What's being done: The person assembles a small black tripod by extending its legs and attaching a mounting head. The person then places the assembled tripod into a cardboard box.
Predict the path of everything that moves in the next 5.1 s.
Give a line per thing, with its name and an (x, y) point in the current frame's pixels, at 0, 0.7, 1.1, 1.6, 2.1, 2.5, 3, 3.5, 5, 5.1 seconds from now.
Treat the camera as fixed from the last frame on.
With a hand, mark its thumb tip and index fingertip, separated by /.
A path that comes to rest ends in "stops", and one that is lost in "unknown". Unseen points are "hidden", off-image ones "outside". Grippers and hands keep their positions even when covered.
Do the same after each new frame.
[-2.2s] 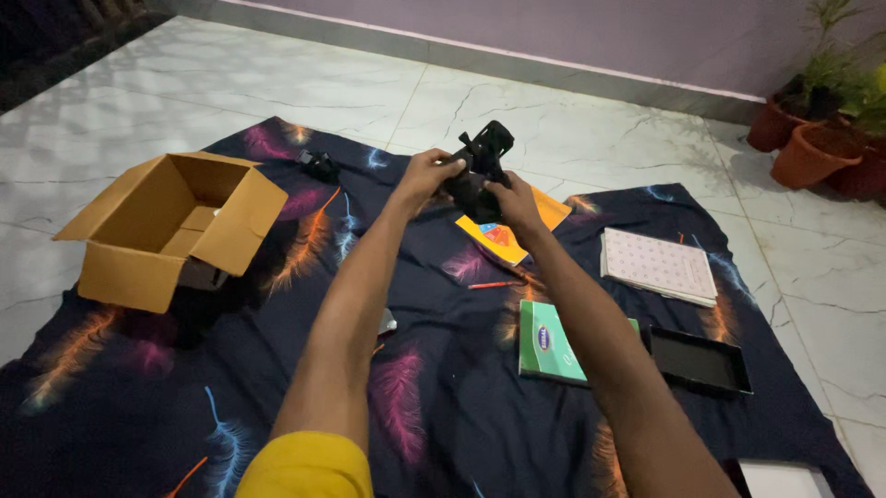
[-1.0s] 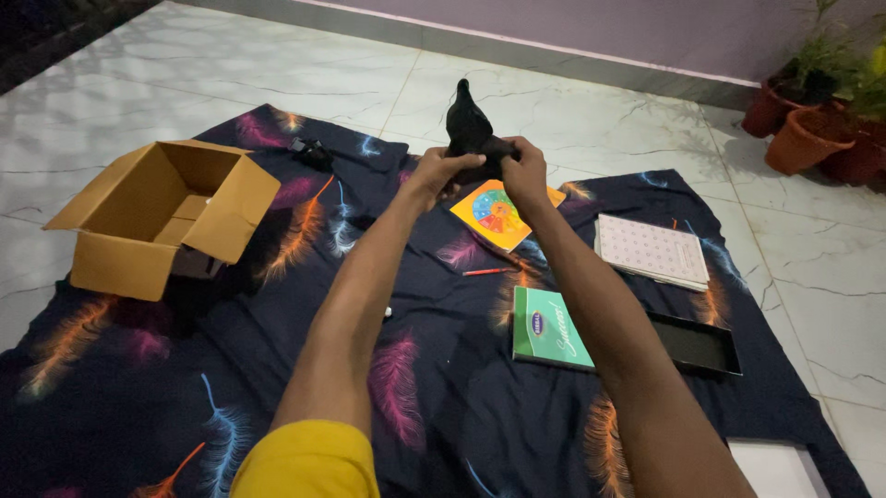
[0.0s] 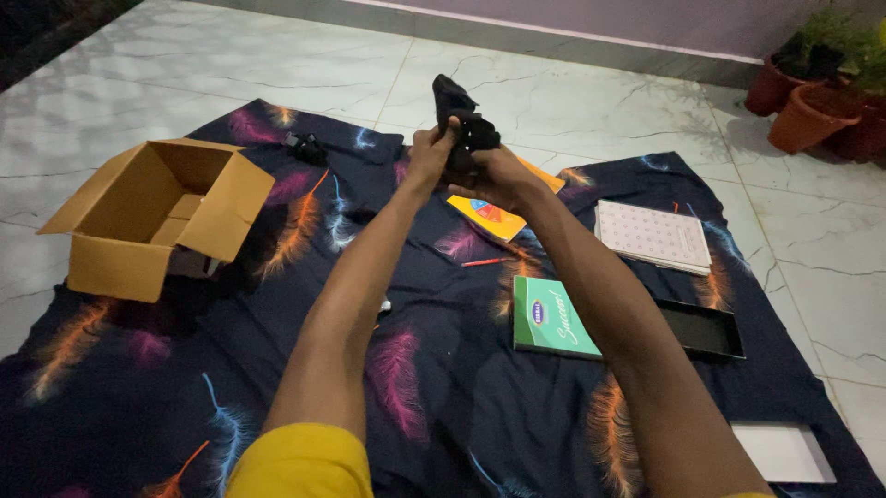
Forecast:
black camera mount with straps: (462, 131) (448, 152) (451, 164) (453, 152) (467, 161) (468, 170) (469, 184) (461, 169) (456, 176) (456, 175)
left hand: (457, 122)/(463, 135) (445, 132)/(412, 121) (440, 148)/(416, 127) (439, 138)/(412, 119) (468, 185)/(454, 159) (458, 188)/(469, 155) (449, 198)/(468, 174) (448, 180)/(459, 154) (450, 191)/(458, 171) (447, 193)/(458, 175)
right hand: (467, 156)/(452, 150) (473, 172)/(469, 147) (479, 177)/(469, 165) (478, 153)/(472, 152) (479, 163)/(487, 140) (487, 172)/(472, 160) (494, 190)/(479, 184) (486, 166)/(474, 159) (479, 165)/(471, 156) (479, 170)/(468, 161)

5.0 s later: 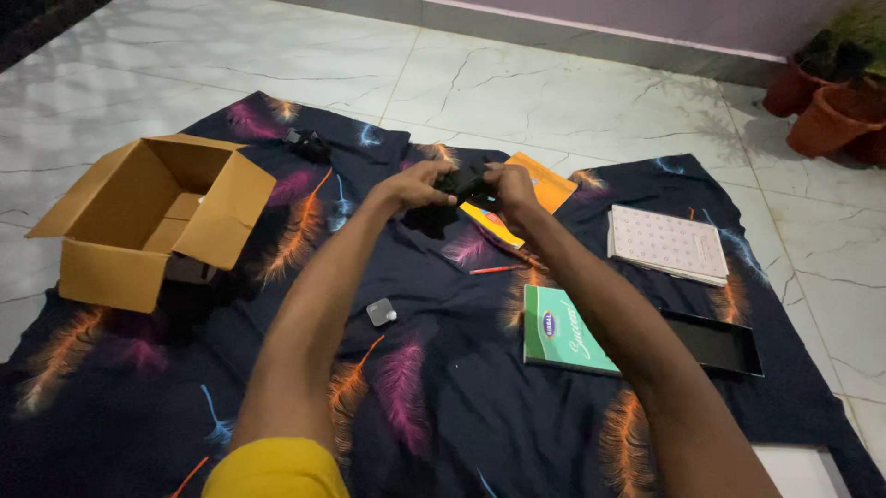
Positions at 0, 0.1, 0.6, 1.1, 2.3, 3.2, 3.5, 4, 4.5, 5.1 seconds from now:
black camera mount with straps: (461, 188) (460, 188) (462, 178) (465, 184) (449, 182) (448, 178) (449, 203) (451, 183) (463, 185) (458, 175)
left hand: (454, 205)/(463, 182) (451, 207)/(462, 188) (442, 153)/(445, 168) (457, 160)/(447, 143) (453, 180)/(445, 135) (455, 186)/(445, 147) (450, 193)/(458, 173) (435, 172)/(449, 156) (443, 157)/(430, 163) (443, 159)/(437, 160)
right hand: (486, 177)/(476, 167) (485, 183)/(474, 173) (489, 167)/(480, 161) (493, 163)/(489, 150) (481, 193)/(471, 172) (457, 184)/(476, 159) (476, 204)/(468, 184) (481, 187)/(485, 168) (480, 181)/(485, 165) (492, 162)/(473, 132)

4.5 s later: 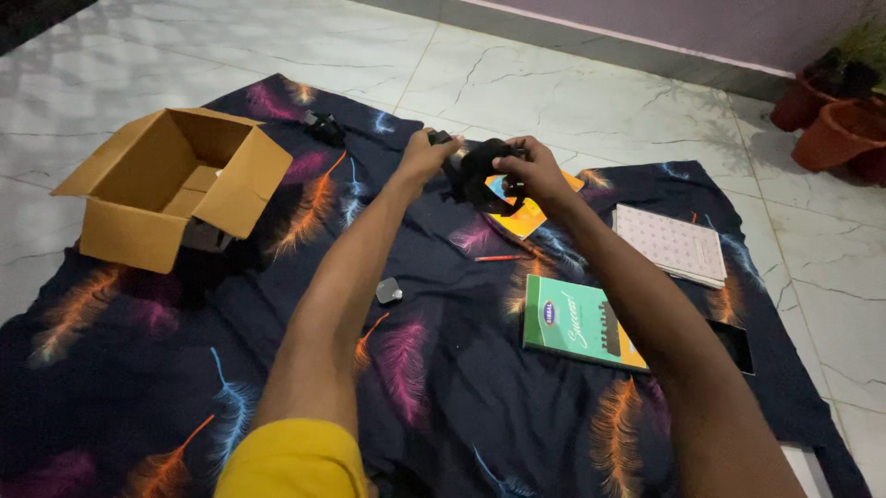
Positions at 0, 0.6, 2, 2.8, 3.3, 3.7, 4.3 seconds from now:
black camera mount with straps: (480, 169) (476, 158) (480, 175) (475, 133) (477, 126) (486, 133) (493, 145)
left hand: (463, 140)/(449, 147) (462, 144)/(456, 144) (470, 188)/(453, 140) (460, 156)/(448, 99) (470, 148)/(460, 101) (465, 137)/(472, 122) (480, 150)/(481, 138)
right hand: (498, 163)/(503, 149) (512, 145)/(494, 116) (481, 176)/(477, 165) (475, 145)/(470, 133) (478, 141)/(477, 132) (488, 126)/(495, 113) (513, 130)/(513, 120)

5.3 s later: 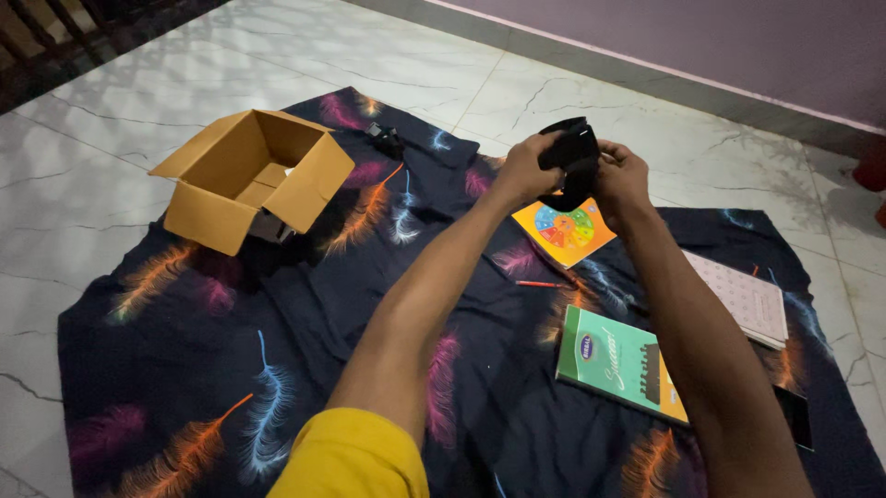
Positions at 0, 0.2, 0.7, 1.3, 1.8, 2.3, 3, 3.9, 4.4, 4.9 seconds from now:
black camera mount with straps: (572, 163) (566, 166) (550, 165) (531, 158) (546, 183) (554, 176) (510, 182) (542, 201) (551, 192) (539, 198)
left hand: (556, 174)/(559, 134) (553, 175)/(555, 129) (535, 170)/(540, 140) (530, 182)/(516, 166) (535, 206)/(528, 189) (530, 198)/(526, 134) (500, 167)/(501, 151) (528, 192)/(551, 173) (535, 178)/(530, 155) (549, 179)/(533, 177)
right hand: (588, 156)/(588, 146) (582, 165)/(579, 157) (584, 142)/(574, 154) (536, 183)/(555, 159) (576, 175)/(573, 179) (589, 168)/(579, 164) (542, 187)/(545, 180) (588, 190)/(576, 196) (593, 182)/(580, 181) (575, 176)/(574, 186)

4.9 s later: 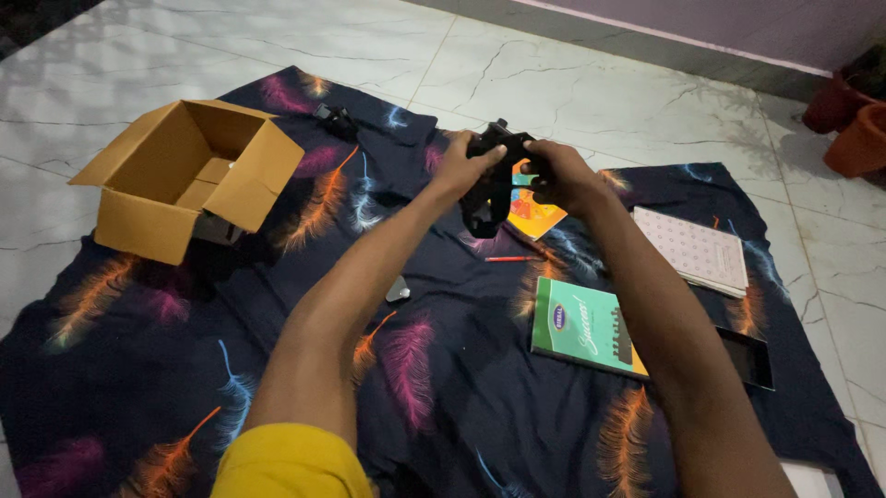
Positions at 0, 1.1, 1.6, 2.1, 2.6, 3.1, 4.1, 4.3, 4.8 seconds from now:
black camera mount with straps: (494, 172) (492, 161) (497, 188) (497, 183) (500, 174) (497, 150) (497, 159) (512, 153) (529, 151)
left hand: (503, 151)/(488, 149) (493, 162)/(486, 150) (501, 193)/(495, 181) (480, 155)/(488, 179) (492, 148)/(483, 146) (472, 126)/(471, 129) (463, 112)/(503, 143) (482, 118)/(520, 141) (525, 211)/(502, 152)
right hand: (528, 146)/(528, 157) (508, 145)/(510, 131) (517, 147)/(509, 155) (524, 141)/(516, 155) (534, 145)/(527, 144) (547, 120)/(526, 128) (519, 134)/(497, 140) (528, 121)/(509, 130) (533, 128)/(528, 144)

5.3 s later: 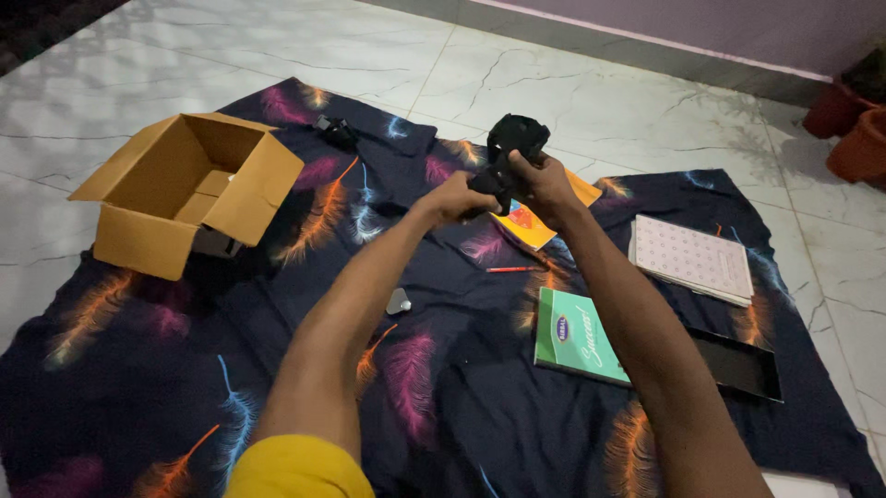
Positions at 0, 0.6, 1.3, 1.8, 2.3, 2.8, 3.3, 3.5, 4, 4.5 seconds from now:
black camera mount with straps: (508, 159) (464, 146) (358, 140) (265, 143) (223, 147) (204, 144) (193, 150) (192, 169) (174, 174) (190, 183)
left hand: (496, 208)/(492, 197) (448, 194)/(434, 167) (336, 163)/(332, 163) (244, 165)/(238, 162) (202, 168)/(195, 169) (192, 163)/(187, 166) (200, 174)/(186, 175) (202, 172)/(186, 171) (203, 169)/(192, 173) (314, 143)/(300, 133)
right hand: (517, 154)/(511, 156) (473, 141)/(471, 154) (368, 136)/(379, 137) (280, 150)/(286, 144) (239, 156)/(246, 157) (225, 153)/(241, 157) (220, 178)/(235, 145) (227, 180)/(229, 151) (290, 198)/(278, 176) (373, 196)/(372, 166)

